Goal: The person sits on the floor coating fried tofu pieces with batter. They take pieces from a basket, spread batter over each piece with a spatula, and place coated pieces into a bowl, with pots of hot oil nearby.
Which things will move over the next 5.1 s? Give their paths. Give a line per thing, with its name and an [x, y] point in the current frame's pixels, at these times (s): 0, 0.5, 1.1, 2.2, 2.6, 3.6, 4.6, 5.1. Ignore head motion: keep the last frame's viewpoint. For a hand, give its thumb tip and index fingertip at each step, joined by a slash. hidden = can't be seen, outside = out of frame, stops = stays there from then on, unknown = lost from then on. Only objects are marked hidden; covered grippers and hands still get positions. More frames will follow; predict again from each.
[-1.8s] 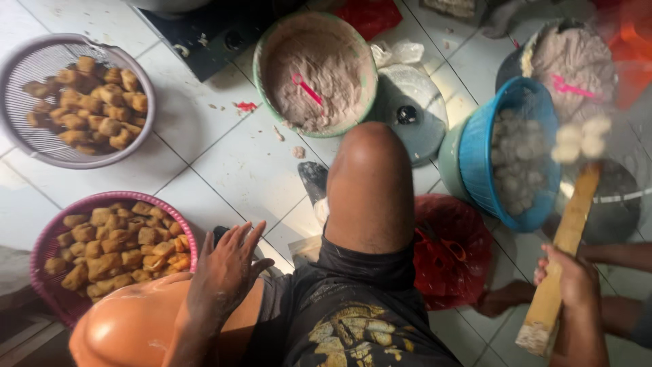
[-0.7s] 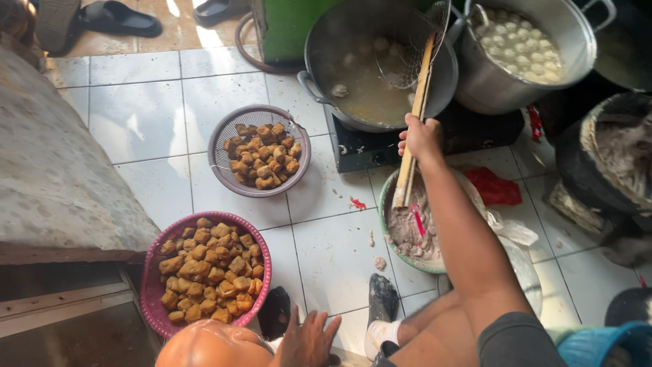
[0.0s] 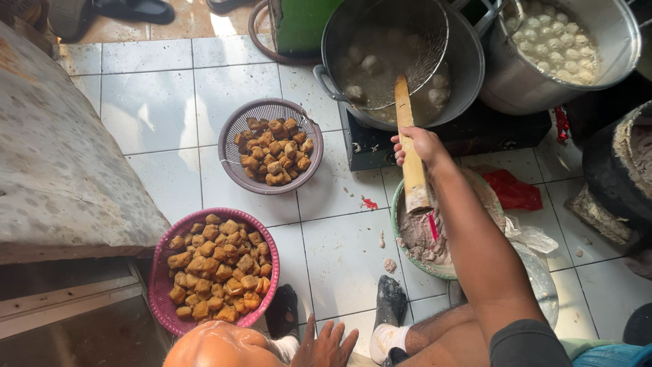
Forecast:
wire skimmer with bamboo handle: [403, 102] [410, 107] [597, 253] outside [527, 108] [393, 85] [456, 76] [464, 65]
bunch of boiled meatballs: hidden [362, 62] [554, 157] hidden hidden hidden hidden hidden
left hand: [347, 347]/[355, 330] [339, 335]/[347, 317] [339, 355]/[345, 312] [342, 362]/[348, 315] [349, 365]/[352, 320] [362, 341]/[371, 325] [367, 357]/[372, 340] [368, 356]/[372, 340]
right hand: [402, 127]/[394, 138] [429, 125]/[409, 135] outside/[624, 361] outside [509, 163]/[510, 167] [367, 108]/[363, 115] [446, 124]/[455, 130] [459, 102]/[461, 104]

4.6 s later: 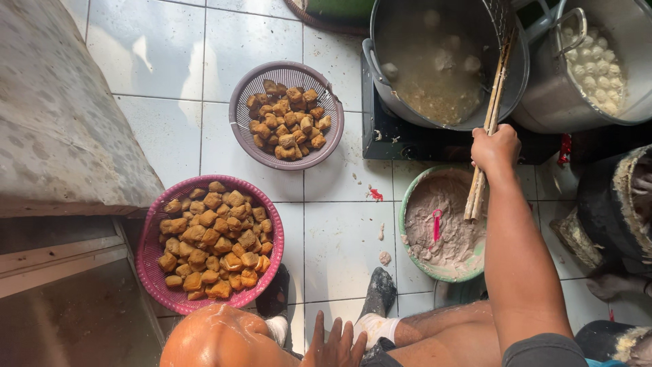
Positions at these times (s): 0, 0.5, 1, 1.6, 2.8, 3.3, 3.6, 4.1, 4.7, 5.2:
wire skimmer with bamboo handle: [499, 82] [519, 73] [530, 103] [478, 105] [478, 80] [448, 68] [433, 74] [451, 101] [627, 327] hidden
bunch of boiled meatballs: hidden hidden hidden hidden hidden hidden [398, 41] [407, 24] [624, 244] outside
left hand: [357, 347]/[364, 331] [359, 346]/[363, 331] [355, 353]/[360, 332] [357, 357]/[363, 330] [360, 343]/[365, 324] [364, 345]/[368, 329] [365, 344]/[367, 330] [354, 346]/[358, 318] [343, 350]/[354, 308] outside/[355, 319]
right hand: [477, 129]/[483, 137] [503, 111]/[504, 113] [507, 153]/[511, 159] [471, 158]/[473, 167] [468, 93]/[456, 99] [426, 79]/[422, 84] [416, 89]/[412, 95] [474, 113]/[446, 118] outside outside

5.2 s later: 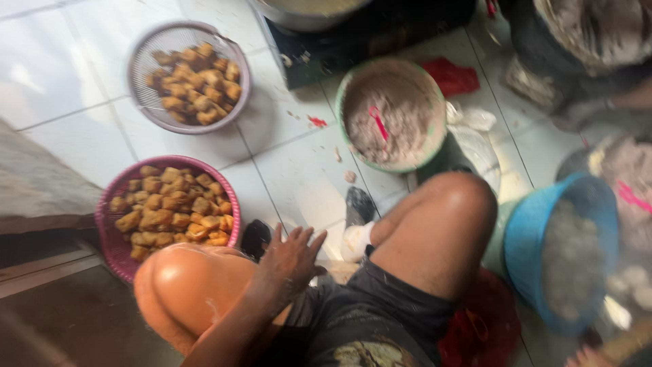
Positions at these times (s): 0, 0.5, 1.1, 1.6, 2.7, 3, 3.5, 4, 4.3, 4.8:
wire skimmer with bamboo handle: hidden hidden outside outside outside outside outside [588, 178] [646, 291] [637, 276]
single boiled meatball: hidden hidden hidden hidden outside outside outside [551, 110] [622, 227] hidden
left hand: [322, 273]/[320, 231] [326, 267]/[321, 227] [331, 247]/[333, 233] [343, 253]/[346, 238] [345, 261]/[340, 240] [341, 267]/[330, 232] [323, 257]/[312, 229] [315, 254]/[310, 219] [313, 261]/[316, 221] [315, 260]/[311, 222]
right hand: [575, 342]/[568, 339] [602, 245]/[610, 240] outside outside [360, 19]/[354, 27] [381, 10]/[358, 23] [444, 35]/[408, 46] [630, 267]/[587, 247] [618, 337]/[599, 323] [568, 300]/[590, 296]

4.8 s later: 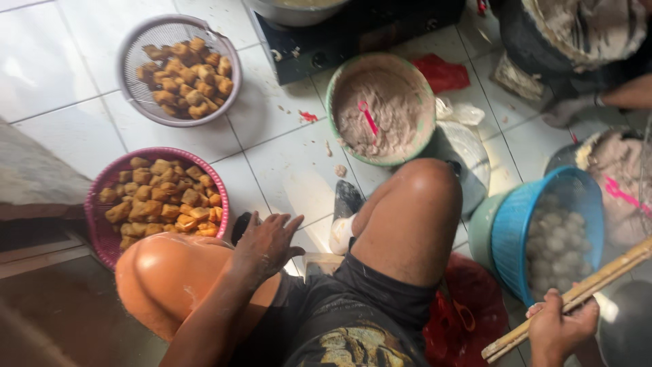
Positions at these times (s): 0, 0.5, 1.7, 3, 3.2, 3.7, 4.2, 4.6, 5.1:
wire skimmer with bamboo handle: [616, 267] [470, 96] [456, 83] stops
green bowl of batter: [381, 109] [381, 109] [381, 109] [383, 111] [377, 112] [310, 120] stops
pink spatula: [368, 118] [368, 118] [368, 118] [368, 118] [368, 118] [368, 118] [346, 144] [347, 150] [321, 167]
fried tofu piece: hidden hidden hidden [174, 228] [171, 226] [170, 241] [168, 245] [190, 235] [284, 214]
left hand: [301, 251]/[298, 214] [289, 245]/[284, 203] [195, 209]/[176, 214] [176, 230]/[167, 234] [171, 230]/[165, 235] [177, 236]/[164, 240] [174, 235]/[167, 243] [192, 238]/[187, 223] [283, 210]/[279, 214]
right hand: [551, 292]/[573, 288] [449, 165]/[466, 153] [399, 130]/[398, 112] [326, 131]/[332, 123] [322, 138]/[327, 131] [284, 161]/[286, 152] [349, 148]/[355, 138] [359, 154]/[359, 156] [338, 181]/[328, 173]

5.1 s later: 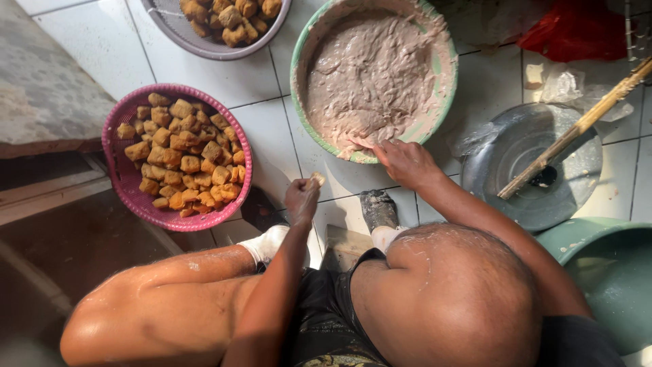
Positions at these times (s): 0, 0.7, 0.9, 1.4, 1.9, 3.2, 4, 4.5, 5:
pink spatula: [371, 146] [372, 140] [380, 133] [406, 146] [409, 133] [411, 97] [481, 55] [489, 16] outside
fried tofu piece: [317, 179] [331, 144] [349, 136] [366, 131] [351, 114] hidden outside stops
fried tofu piece: hidden hidden hidden hidden hidden hidden [250, 115] [433, 97] [416, 105]
left hand: [316, 174]/[312, 177] [330, 140]/[334, 142] [349, 134]/[349, 122] [376, 143]/[374, 123] [360, 125]/[354, 102] [186, 162]/[164, 148] [253, 114]/[242, 112] [434, 107]/[430, 91] [416, 110]/[423, 97]
right hand: [388, 159]/[378, 147] [395, 160]/[390, 159] [407, 152]/[400, 145] [433, 150]/[432, 134] [429, 143]/[425, 132] [422, 120]/[418, 120] [502, 81]/[498, 94] [436, 119]/[447, 100] [441, 100]/[440, 92]

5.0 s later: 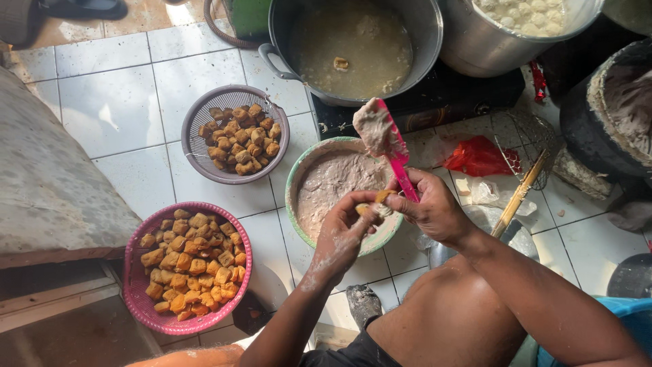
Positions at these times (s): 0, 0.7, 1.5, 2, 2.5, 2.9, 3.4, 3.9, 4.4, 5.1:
pink spatula: [393, 151] [393, 183] [448, 144] [456, 143] [496, 223] [437, 146] [373, 166] [370, 172] [366, 175] [352, 197]
fried tofu piece: [375, 205] [344, 193] [330, 201] [347, 62] stops
fried tofu piece: hidden hidden hidden hidden hidden [218, 222] [353, 217] [354, 223] [358, 227] [329, 203]
left hand: [375, 208]/[379, 200] [350, 217]/[340, 163] [336, 197]/[337, 203] [291, 143]/[284, 132] [206, 257]/[176, 251] [224, 221]/[217, 220] [352, 229]/[339, 205] [351, 231]/[347, 216] [344, 226]/[353, 218] [330, 211]/[329, 195]
right hand: [388, 200]/[388, 197] [408, 194]/[404, 180] [454, 170]/[434, 172] [474, 165]/[451, 183] [488, 176]/[501, 191] [445, 178]/[442, 189] [360, 229]/[362, 218] [363, 235]/[363, 224] [370, 227]/[369, 224] [377, 215]/[360, 206]

